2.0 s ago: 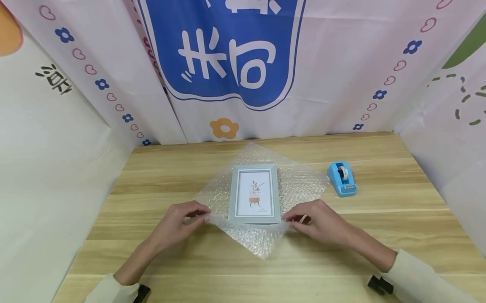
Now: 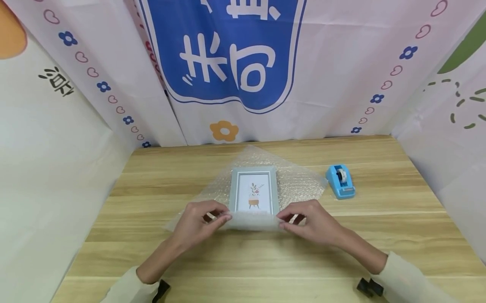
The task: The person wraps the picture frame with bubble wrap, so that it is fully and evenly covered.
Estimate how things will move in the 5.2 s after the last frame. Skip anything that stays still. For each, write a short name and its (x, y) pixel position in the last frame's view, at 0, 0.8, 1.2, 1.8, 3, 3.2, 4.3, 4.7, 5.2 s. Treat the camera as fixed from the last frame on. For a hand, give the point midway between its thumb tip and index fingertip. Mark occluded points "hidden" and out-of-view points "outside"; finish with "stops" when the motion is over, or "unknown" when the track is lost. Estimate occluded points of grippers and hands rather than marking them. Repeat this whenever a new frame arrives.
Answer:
left hand: (224, 217) (226, 198) (227, 195) (229, 195) (230, 196) (231, 195) (240, 210) stops
right hand: (272, 224) (269, 202) (269, 199) (269, 198) (267, 198) (263, 200) (256, 207) stops

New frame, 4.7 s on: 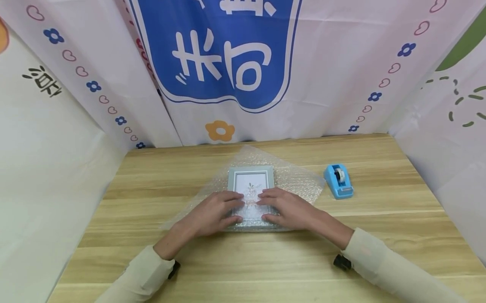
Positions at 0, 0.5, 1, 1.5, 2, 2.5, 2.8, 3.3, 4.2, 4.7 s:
right hand: (253, 209) (254, 210) (254, 213) (254, 213) (254, 213) (254, 213) (254, 213) (252, 183) (250, 148) (251, 147)

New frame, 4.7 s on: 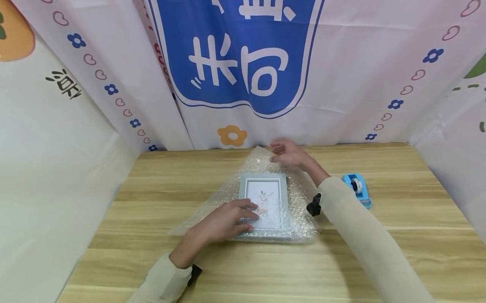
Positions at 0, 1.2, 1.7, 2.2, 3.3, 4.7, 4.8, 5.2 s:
right hand: (263, 153) (262, 171) (262, 182) (262, 186) (260, 197) (258, 202) stops

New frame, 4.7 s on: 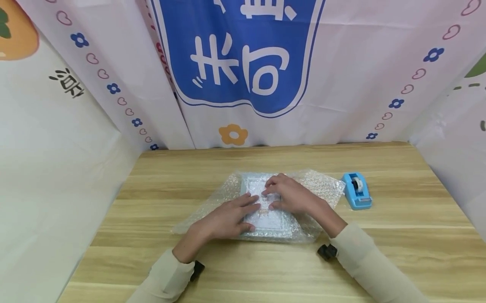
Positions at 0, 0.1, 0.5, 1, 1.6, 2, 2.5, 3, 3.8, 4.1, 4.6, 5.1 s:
clear bubble wrap sheet: (264, 208) (264, 208) (264, 208) (263, 208) (264, 208) (263, 208) (263, 207) (264, 208) (276, 207) stops

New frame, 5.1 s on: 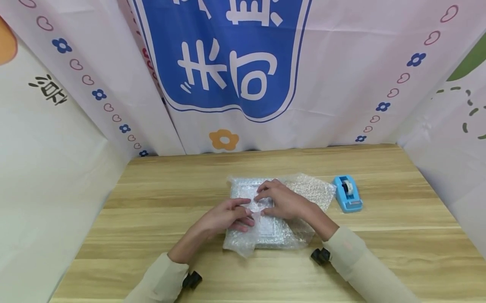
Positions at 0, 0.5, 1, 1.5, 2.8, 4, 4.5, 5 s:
left hand: (243, 206) (243, 207) (243, 209) (243, 214) (246, 215) (244, 218) unknown

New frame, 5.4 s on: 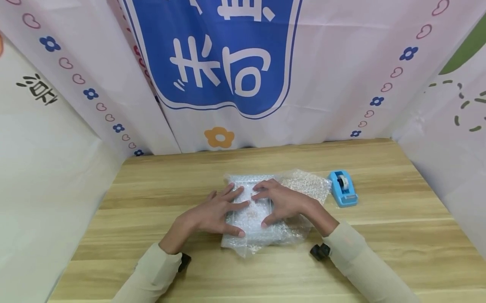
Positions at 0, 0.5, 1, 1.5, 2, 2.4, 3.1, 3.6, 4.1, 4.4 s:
clear bubble wrap sheet: (267, 211) (267, 211) (267, 211) (267, 211) (268, 211) (268, 211) (267, 210) (264, 210) (258, 211) (255, 211)
right hand: (250, 212) (250, 211) (254, 204) (281, 176) (288, 172) (294, 172) (301, 177) (290, 170) (271, 170) (259, 172)

